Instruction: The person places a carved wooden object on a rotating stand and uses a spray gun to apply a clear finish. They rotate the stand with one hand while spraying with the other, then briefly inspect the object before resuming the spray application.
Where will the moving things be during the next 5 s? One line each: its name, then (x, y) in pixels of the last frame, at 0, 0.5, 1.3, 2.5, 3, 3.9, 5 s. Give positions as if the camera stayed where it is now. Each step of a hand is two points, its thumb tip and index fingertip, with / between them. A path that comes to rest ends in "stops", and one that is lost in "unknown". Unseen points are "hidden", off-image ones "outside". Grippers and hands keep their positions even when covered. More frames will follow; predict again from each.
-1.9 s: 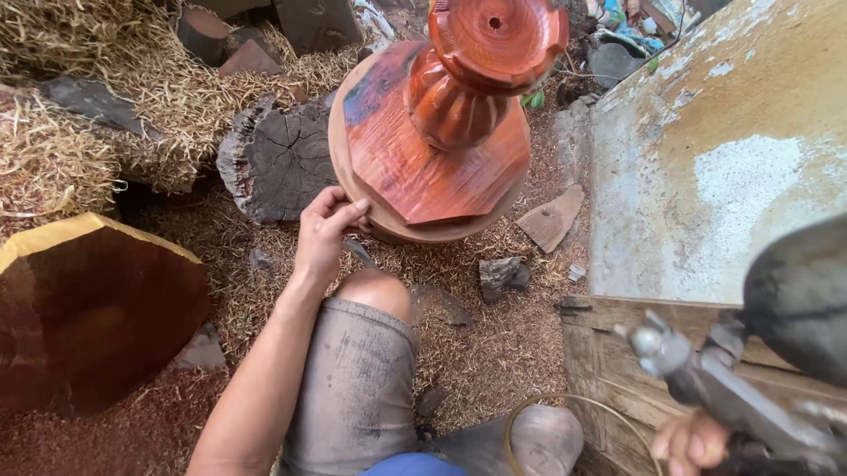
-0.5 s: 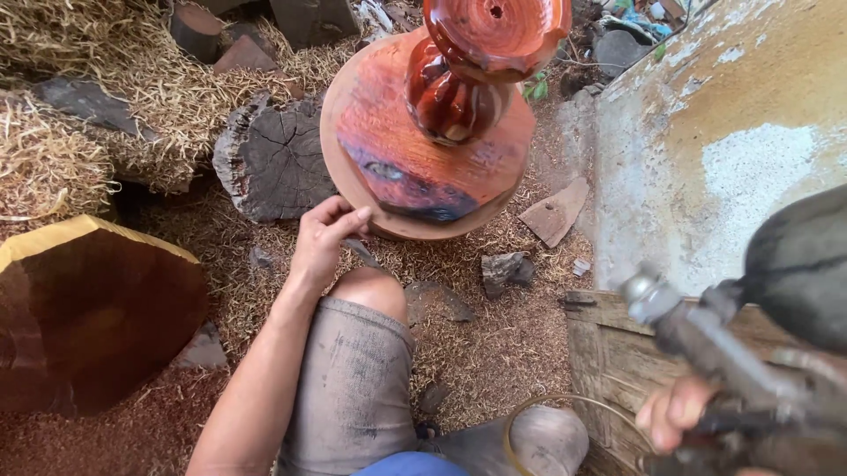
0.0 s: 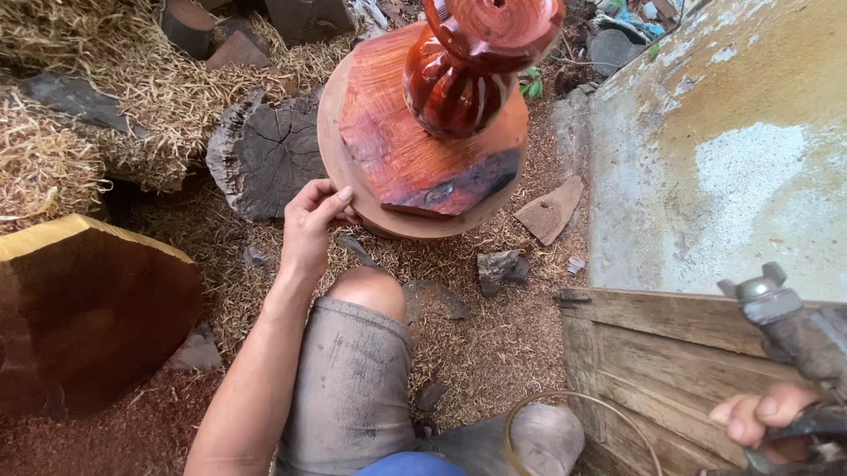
metal spray gun with paint cup: (810, 346) (677, 329) (696, 316) (630, 333) (710, 308) (692, 318) (636, 327)
carved reddish wooden vase: (468, 63) (445, 61) (438, 68) (433, 69) (446, 73) (449, 75) (451, 65)
octagonal red wooden board: (430, 135) (417, 125) (413, 132) (410, 135) (421, 139) (423, 138) (426, 127)
left hand: (345, 189)/(347, 189) (345, 191)/(348, 192) (343, 201)/(343, 195) (323, 173)/(325, 167) (338, 184)/(340, 183) (339, 190)/(340, 184) (364, 203)/(363, 197)
right hand: (819, 435)/(770, 406) (657, 413)/(677, 333) (673, 381)/(714, 322) (615, 438)/(654, 360) (695, 369)/(705, 320) (662, 367)/(698, 327) (621, 425)/(661, 344)

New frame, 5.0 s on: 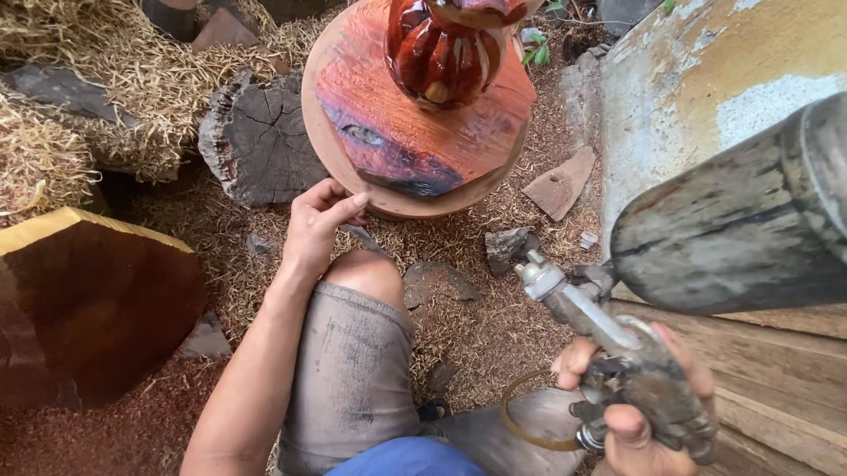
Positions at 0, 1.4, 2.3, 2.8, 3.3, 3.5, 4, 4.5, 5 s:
metal spray gun with paint cup: (642, 317) (682, 334) (684, 333) (724, 336) (720, 338) (733, 329) (716, 331) (671, 332) (707, 339)
carved reddish wooden vase: (445, 45) (446, 30) (440, 25) (434, 22) (435, 15) (434, 22) (433, 22) (445, 19) (442, 19)
octagonal red wooden board: (421, 112) (419, 98) (415, 96) stops
round rotating stand: (416, 123) (413, 114) stops
left hand: (361, 195)/(360, 189) (360, 197)/(351, 172) (354, 187)/(351, 173) (355, 185)/(349, 171) (370, 193)/(368, 197) (358, 180)/(353, 172) (369, 188)/(368, 186) (380, 201)/(378, 206) (363, 187)/(362, 188)
right hand: (625, 421)/(670, 335) (639, 400)/(677, 349) (724, 356)/(628, 353) (703, 444)/(682, 369) (741, 403)/(662, 364) (692, 443)/(687, 345) (693, 426)/(676, 347) (735, 360)/(636, 353) (762, 362)/(662, 372)

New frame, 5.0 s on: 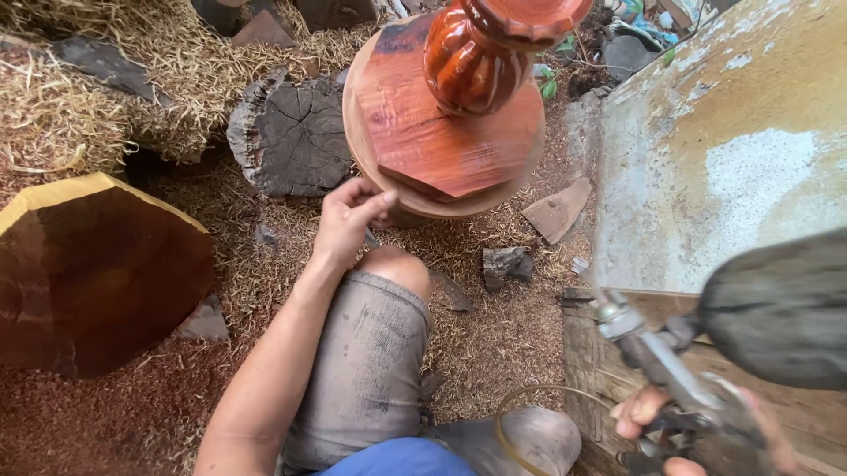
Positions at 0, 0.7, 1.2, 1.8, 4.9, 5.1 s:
metal spray gun with paint cup: (701, 364) (692, 359) (723, 367) (711, 364) (494, 284) (421, 321)
carved reddish wooden vase: (484, 50) (486, 49) (487, 46) (490, 42) (484, 16) (484, 16)
right hand: (750, 388)/(659, 392) (735, 386)/(642, 395) (755, 405)/(662, 393) (695, 428)/(660, 378) (466, 348)/(508, 310) (406, 389)/(424, 344)

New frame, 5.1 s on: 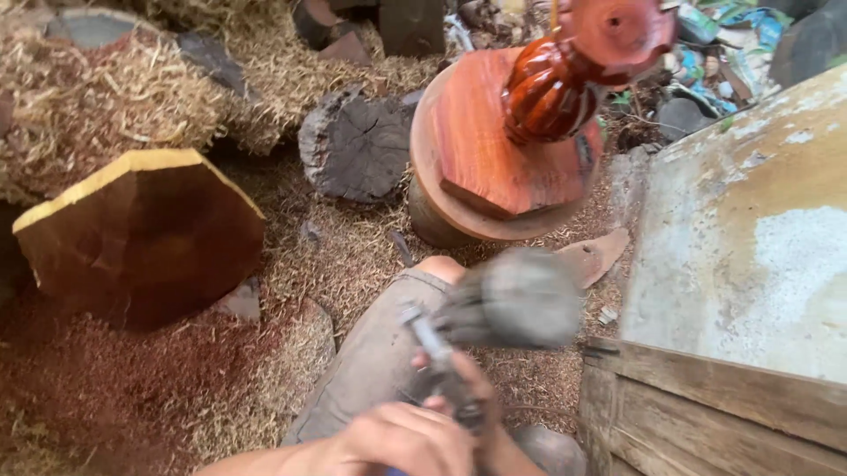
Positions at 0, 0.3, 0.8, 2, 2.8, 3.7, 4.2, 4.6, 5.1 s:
metal spray gun with paint cup: (476, 337) (396, 360) (394, 346) (387, 337) (388, 313) stops
carved reddish wooden vase: (569, 73) (569, 73) (569, 73) (569, 73) (590, 120) (563, 80) (573, 58) (610, 32) (660, 84)
left hand: outside (240, 425)/(308, 410) (399, 300)/(404, 260) (478, 258)/(484, 198) (669, 36)/(633, 55) (654, 62)/outside (643, 74)/outside (647, 68)/outside outside
right hand: (436, 406)/(462, 364) (378, 423)/(389, 382) (377, 415)/(385, 367) (414, 400)/(411, 371) (539, 315)/(527, 288) (514, 159)/(555, 142) (517, 146)/(554, 132) (560, 142)/(583, 122) (773, 102)/(813, 73)

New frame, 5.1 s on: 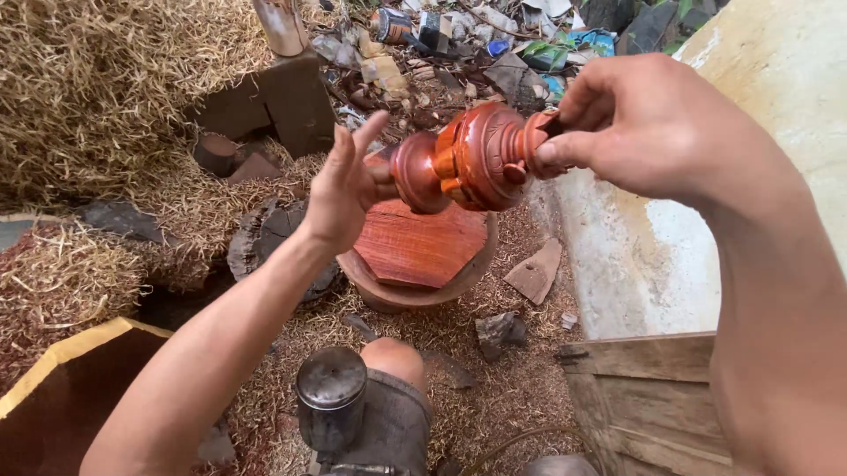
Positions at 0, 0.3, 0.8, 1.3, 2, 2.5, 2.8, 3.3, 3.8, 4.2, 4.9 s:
metal spray gun with paint cup: (333, 420) (333, 420) (333, 420) (333, 420) (352, 451) outside (665, 365) (660, 352) (659, 356) (678, 345) (715, 356)
carved reddish wooden vase: (474, 159) (482, 180) (464, 176) (428, 178) (461, 199) stops
left hand: (339, 131)/(377, 108) (369, 153)/(400, 152) (357, 141)/(370, 161) (236, 257)/(243, 236) (366, 463)/(345, 323) outside/(597, 318) (596, 425)/(575, 337) (583, 453)/(593, 435) (580, 455)/(590, 446) (561, 446)/(562, 391) (320, 286)/(322, 275)
right hand: (552, 150)/(572, 121) (528, 141)/(541, 138) (501, 133)/(522, 129) (424, 134)/(456, 111) outside unknown

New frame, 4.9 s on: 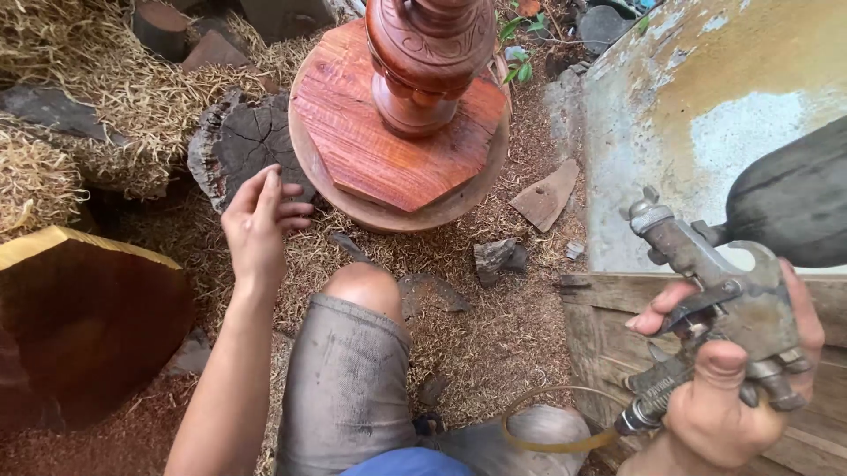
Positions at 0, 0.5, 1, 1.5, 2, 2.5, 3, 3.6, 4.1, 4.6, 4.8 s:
metal spray gun with paint cup: (735, 278) (732, 310) (683, 337) (668, 311) (720, 282) (742, 304) (704, 344) (694, 342) (705, 345) (779, 314) (704, 326)
carved reddish wooden vase: (426, 50) (426, 50) (409, 47) (402, 51) (417, 53) (424, 55) (423, 56) (428, 64) (435, 62) (438, 60) (430, 58)
left hand: (271, 178)/(277, 166) (303, 168)/(313, 161) (307, 185)/(310, 165) (311, 182)/(307, 157) (351, 209)/(343, 194) (332, 188)/(328, 168) (344, 195)/(336, 181) (352, 209)/(350, 199) (369, 229)/(368, 228) (358, 220)/(362, 219) (331, 199)/(337, 196)
right hand: (718, 357)/(765, 286) (695, 385)/(703, 313) (732, 406)/(679, 343) (678, 396)/(695, 321) (706, 358)/(752, 304) (711, 375)/(719, 315) (744, 417)/(720, 357) (731, 393)/(669, 367) (785, 385)/(679, 338) (795, 380)/(738, 350) (748, 373)/(714, 326)

